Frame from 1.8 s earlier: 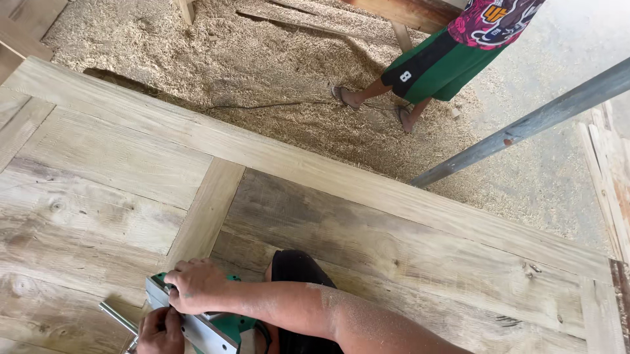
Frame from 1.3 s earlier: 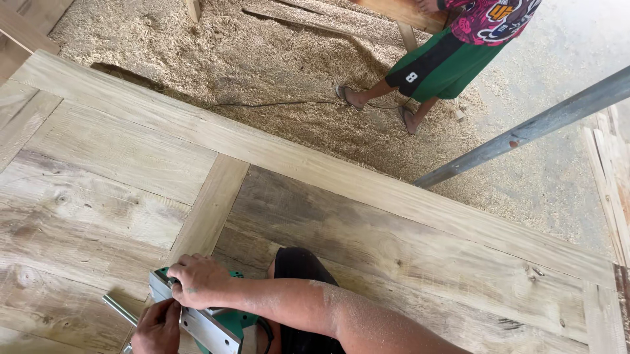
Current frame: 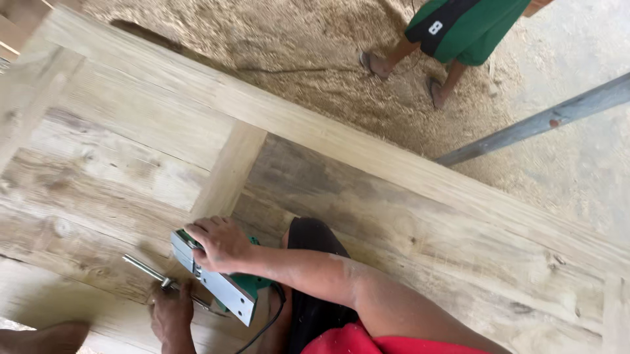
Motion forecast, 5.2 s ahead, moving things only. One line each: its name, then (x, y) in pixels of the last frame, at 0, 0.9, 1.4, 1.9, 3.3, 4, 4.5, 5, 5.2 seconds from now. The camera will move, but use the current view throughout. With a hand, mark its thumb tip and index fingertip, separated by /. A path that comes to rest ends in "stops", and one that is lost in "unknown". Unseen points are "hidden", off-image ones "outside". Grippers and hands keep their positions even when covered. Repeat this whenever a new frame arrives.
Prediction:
metal T-handle socket wrench: (162, 279) outside (179, 266) stops
left hand: (190, 273)/(150, 272) outside (197, 301)/(193, 284) (194, 271)/(190, 260) (199, 265)/(202, 272) (195, 266)/(196, 257) (191, 260)/(185, 261) (192, 258)/(186, 261) (194, 256)/(190, 265)
right hand: (188, 250)/(181, 225) (234, 280)/(240, 270) (218, 300)/(211, 283) (202, 245)/(199, 231) (188, 249)/(187, 233) (190, 247)/(188, 233) (200, 243)/(195, 232) stops

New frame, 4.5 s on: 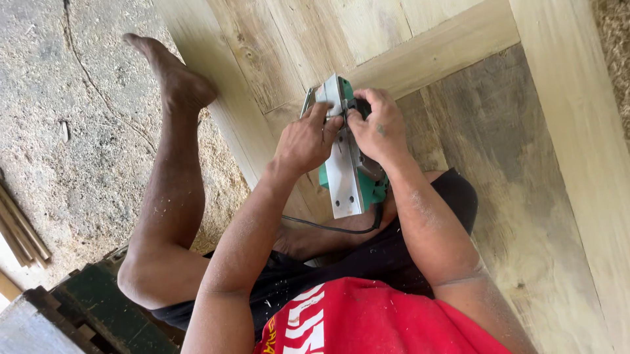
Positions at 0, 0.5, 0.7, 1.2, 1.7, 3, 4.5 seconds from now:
left hand: (337, 120)/(328, 113) (341, 120)/(330, 115) (339, 116)/(326, 119) (335, 125)/(340, 115) (347, 110)/(334, 100) (340, 102)/(331, 124) (333, 119)/(318, 131)

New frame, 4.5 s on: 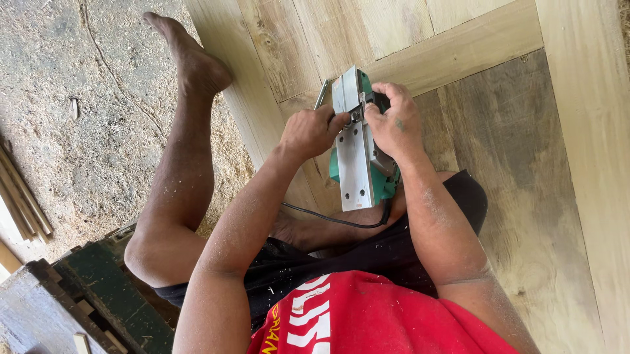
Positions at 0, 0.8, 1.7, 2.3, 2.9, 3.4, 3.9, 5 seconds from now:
left hand: (346, 117)/(329, 127) (344, 124)/(336, 117) (344, 102)/(336, 121) (342, 113)/(330, 123) (345, 111)/(329, 126) (343, 111)/(331, 114) (346, 115)/(338, 106) (341, 106)/(334, 96)

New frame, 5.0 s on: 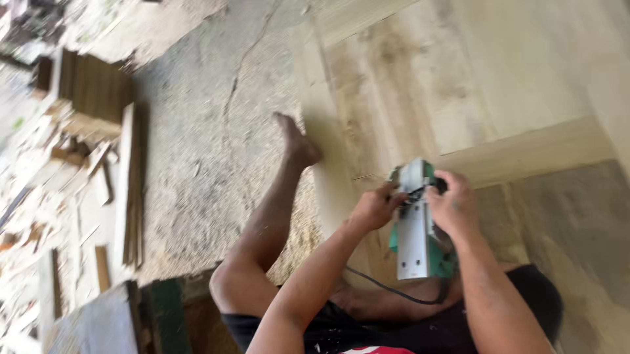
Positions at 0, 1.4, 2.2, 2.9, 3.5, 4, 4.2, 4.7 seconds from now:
left hand: (406, 191)/(401, 182) (404, 198)/(401, 189) (401, 194)/(390, 205) (405, 201)/(396, 194) (390, 182)/(388, 197) (393, 196)/(391, 187) (409, 193)/(402, 203) (406, 206)/(415, 195)
right hand: (429, 186)/(438, 172) (427, 190)/(439, 169) (426, 186)/(434, 169) (427, 188)/(427, 175) (410, 192)/(415, 194) (424, 185)/(429, 178) (432, 187)/(438, 176) (431, 190)/(436, 180)

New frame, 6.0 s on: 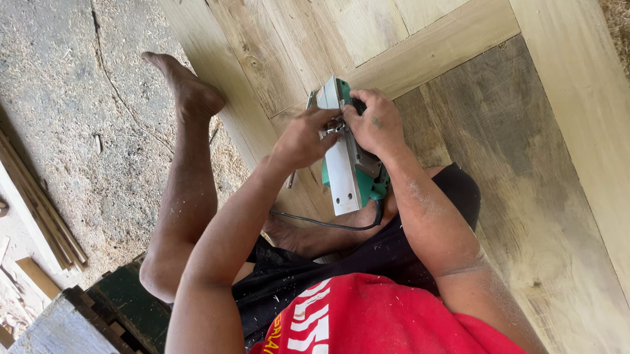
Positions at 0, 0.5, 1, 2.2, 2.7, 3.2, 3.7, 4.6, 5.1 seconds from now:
green and silver electric planer: (345, 149) (346, 149) (339, 151) (347, 127) (354, 132) (354, 137) (349, 129) (349, 140) (346, 145)
left hand: (333, 128)/(337, 112) (336, 120)/(326, 105) (326, 125)/(330, 112) (348, 105)/(351, 94) unknown
right hand: (347, 109)/(354, 94) (347, 106)/(354, 94) (340, 108)/(347, 88) (342, 106)/(350, 93) (342, 112)/(358, 92) (337, 114)/(340, 96) (344, 116)/(342, 103) (347, 112)/(347, 90) (343, 107)/(353, 87)

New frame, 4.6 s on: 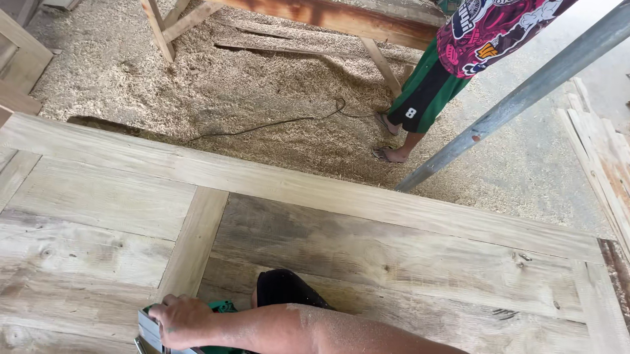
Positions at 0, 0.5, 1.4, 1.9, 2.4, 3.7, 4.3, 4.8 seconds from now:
green and silver electric planer: (187, 339) (187, 345) (190, 349) (198, 343) (201, 342) (195, 341) (195, 341) (190, 340)
left hand: (166, 328)/(173, 334) (174, 322)/(180, 324) (153, 346)/(150, 349) (173, 329)/(165, 323) (172, 329)/(168, 328) (164, 329)/(170, 340) (172, 331)/(167, 327) (168, 335)/(167, 341)
right hand: (155, 327)/(146, 314) (148, 327)/(149, 309) (152, 341)/(147, 333) (171, 344)/(172, 340) (174, 348)/(166, 329) (155, 322)/(153, 305) (156, 314)/(156, 302) (152, 318)/(149, 307)

